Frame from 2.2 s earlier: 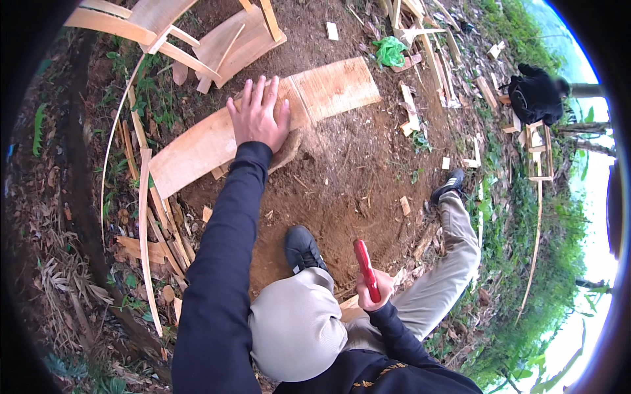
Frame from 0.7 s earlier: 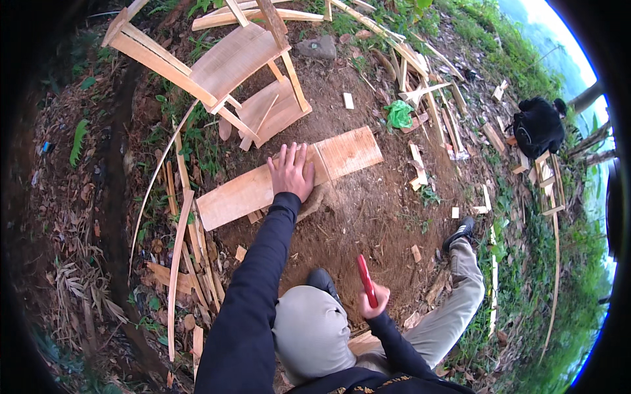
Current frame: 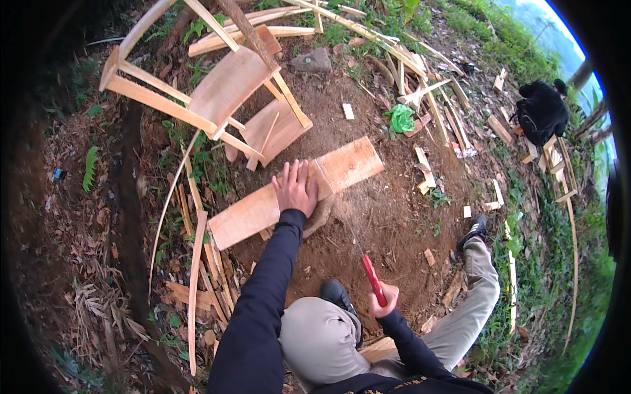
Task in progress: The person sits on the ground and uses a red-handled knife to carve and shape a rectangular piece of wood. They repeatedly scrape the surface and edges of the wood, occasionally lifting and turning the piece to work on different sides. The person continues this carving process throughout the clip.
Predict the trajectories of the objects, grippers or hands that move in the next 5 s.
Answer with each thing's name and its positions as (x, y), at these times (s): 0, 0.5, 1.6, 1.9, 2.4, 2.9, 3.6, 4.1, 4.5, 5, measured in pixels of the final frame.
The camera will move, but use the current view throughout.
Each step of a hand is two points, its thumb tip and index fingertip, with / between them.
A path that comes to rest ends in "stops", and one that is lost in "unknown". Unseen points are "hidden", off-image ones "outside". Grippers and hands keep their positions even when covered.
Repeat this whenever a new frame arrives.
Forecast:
red-handled hand saw: (361, 249) (370, 259) (362, 244) (364, 250) (369, 255) (371, 263) (371, 261) (372, 261) (366, 251) (365, 247)
right hand: (373, 296)/(373, 297) (379, 301)/(379, 301) (375, 294)/(375, 294) (374, 294)/(373, 293) (380, 298)/(379, 299) (378, 306)/(378, 306) (381, 304)/(381, 306) (381, 303)/(381, 304) (376, 296)/(376, 297) (374, 293)/(373, 292)

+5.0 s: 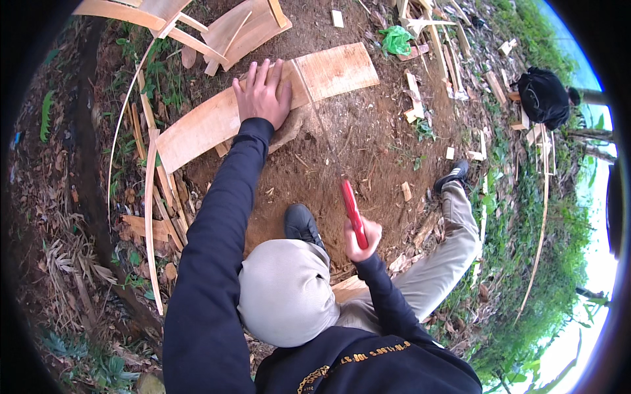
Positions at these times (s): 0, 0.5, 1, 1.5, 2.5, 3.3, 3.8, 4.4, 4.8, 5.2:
red-handled hand saw: (341, 171) (339, 164) (340, 170) (330, 145) (325, 131) (321, 123) (347, 128) (387, 113) (329, 125) (326, 124)
right hand: (348, 228)/(347, 227) (345, 218)/(344, 216) (345, 222)/(343, 221) (339, 204)/(339, 206) (335, 189)/(334, 187) (330, 182)/(330, 180) (351, 186)/(351, 187) (398, 182)/(386, 187) (338, 180)/(345, 193) (333, 178)/(341, 193)

